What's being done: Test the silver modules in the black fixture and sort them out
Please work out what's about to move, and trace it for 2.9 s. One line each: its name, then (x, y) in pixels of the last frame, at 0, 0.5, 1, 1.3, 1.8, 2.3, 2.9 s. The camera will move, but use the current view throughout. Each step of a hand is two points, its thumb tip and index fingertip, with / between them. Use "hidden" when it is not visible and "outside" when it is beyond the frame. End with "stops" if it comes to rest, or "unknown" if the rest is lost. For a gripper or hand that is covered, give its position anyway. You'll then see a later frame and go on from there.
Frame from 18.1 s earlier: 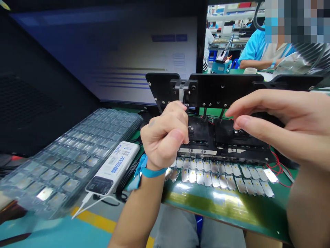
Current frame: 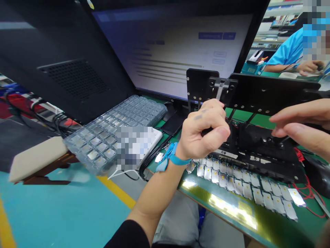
black-handled fixture clamp lever: (218, 99) (218, 97) (225, 82) (229, 68) (232, 57) stops
left hand: (237, 130)/(219, 142) (237, 128)/(218, 141) (270, 81)/(231, 126) outside/(263, 5) (220, 95)/(218, 72) (198, 129)/(195, 126) (194, 126)/(198, 122)

